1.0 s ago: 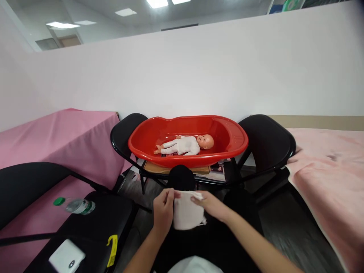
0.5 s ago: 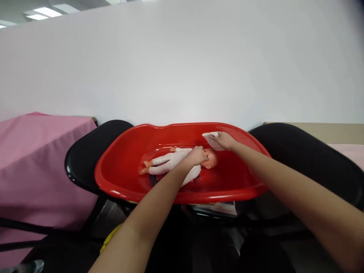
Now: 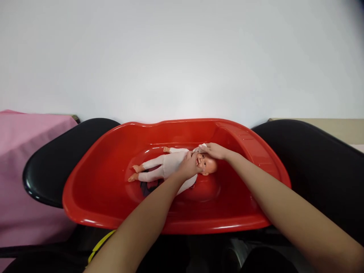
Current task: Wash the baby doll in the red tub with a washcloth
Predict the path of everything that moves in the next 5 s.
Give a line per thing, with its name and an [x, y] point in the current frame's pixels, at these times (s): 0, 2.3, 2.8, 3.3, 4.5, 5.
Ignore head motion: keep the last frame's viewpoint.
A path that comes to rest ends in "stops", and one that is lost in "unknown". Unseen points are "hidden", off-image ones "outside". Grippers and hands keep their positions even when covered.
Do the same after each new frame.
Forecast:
white washcloth: [201, 149] hidden [202, 151] hidden [211, 172] hidden

